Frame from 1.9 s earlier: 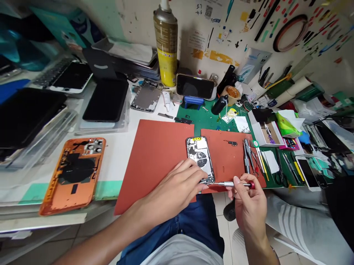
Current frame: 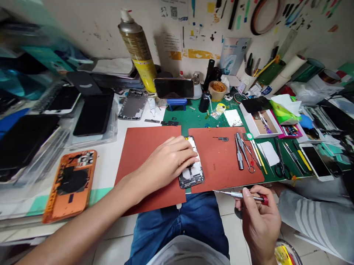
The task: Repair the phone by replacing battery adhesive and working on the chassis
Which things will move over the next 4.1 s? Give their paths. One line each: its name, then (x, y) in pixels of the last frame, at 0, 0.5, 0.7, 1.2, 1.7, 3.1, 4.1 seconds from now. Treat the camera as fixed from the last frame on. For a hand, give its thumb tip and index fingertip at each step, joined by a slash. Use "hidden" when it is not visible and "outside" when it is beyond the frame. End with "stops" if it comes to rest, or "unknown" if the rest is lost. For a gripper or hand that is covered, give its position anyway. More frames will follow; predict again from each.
silver screwdriver with red cap: (241, 195) (206, 196) (196, 193) (187, 193) (174, 192) (188, 192) (230, 184)
left hand: (197, 159)/(196, 162) (166, 193)/(184, 184) (163, 195)/(182, 185) (163, 197)/(181, 186) (162, 195)/(181, 185) (164, 193)/(182, 186) (195, 171)/(197, 176)
right hand: (244, 190)/(250, 191) (206, 197)/(202, 195) (198, 194)/(192, 193) (188, 192)/(182, 196) (174, 196)/(169, 202) (185, 194)/(178, 192) (232, 179)/(238, 181)

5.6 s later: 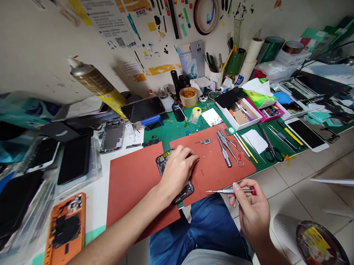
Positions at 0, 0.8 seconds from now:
left hand: (196, 158)/(200, 160) (190, 164)/(198, 160)

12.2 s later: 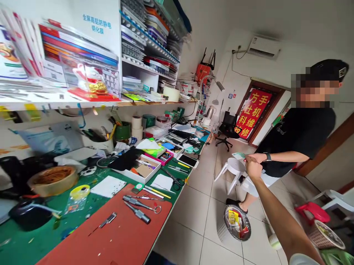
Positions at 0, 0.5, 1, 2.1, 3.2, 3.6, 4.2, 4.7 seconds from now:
silver screwdriver with red cap: hidden hidden (172, 242) outside outside outside outside outside

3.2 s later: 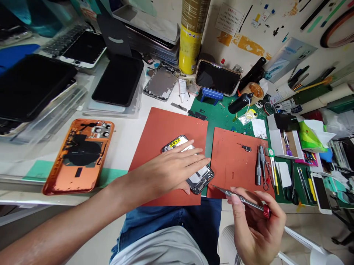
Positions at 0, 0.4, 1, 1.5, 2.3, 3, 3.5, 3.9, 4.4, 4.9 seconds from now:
opened phone chassis: (189, 164) (188, 164) (189, 164) (189, 164) (190, 164) (187, 163) (181, 161) (186, 164) stops
silver screwdriver with red cap: (242, 199) (241, 192) (239, 186) (234, 183) (232, 181) (227, 179) (230, 180) (230, 179) (232, 180) (247, 183)
left hand: (194, 186)/(214, 162) (195, 185)/(210, 162) (197, 190)/(209, 171) (197, 185)/(207, 174) (203, 183)/(204, 171) (192, 186)/(206, 171) (195, 188)/(207, 163) (195, 187)/(208, 169) (195, 189)/(206, 172) (200, 193)/(211, 170)
right hand: (232, 202)/(257, 193) (232, 195)/(256, 187) (233, 189)/(251, 178) (229, 186)/(243, 175) (228, 184)/(235, 173) (226, 183)/(224, 187) (232, 186)/(227, 186) (229, 181)/(227, 180) (226, 181)/(228, 179) (243, 182)/(254, 181)

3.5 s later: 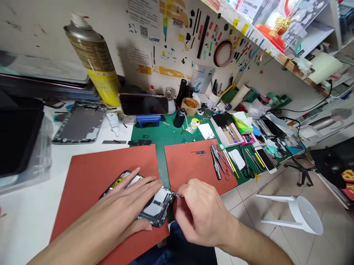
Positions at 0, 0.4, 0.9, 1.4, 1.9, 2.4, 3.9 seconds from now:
opened phone chassis: (141, 197) (149, 197) (152, 196) (149, 197) (134, 201) stops
silver screwdriver with red cap: (179, 195) (181, 193) (182, 193) (201, 186) (209, 184) (230, 192) (233, 195)
left hand: (158, 221)/(165, 186) (158, 220)/(165, 193) (158, 222)/(163, 197) (161, 224)/(168, 192) (187, 186)/(181, 195) (206, 162)/(202, 168) (197, 157)/(208, 164)
right hand: (181, 199)/(178, 202) (181, 196)/(177, 196) (179, 196)/(177, 195) (198, 188)/(206, 182) (211, 179)/(217, 177) (231, 187)/(238, 188) (235, 191)/(241, 192)

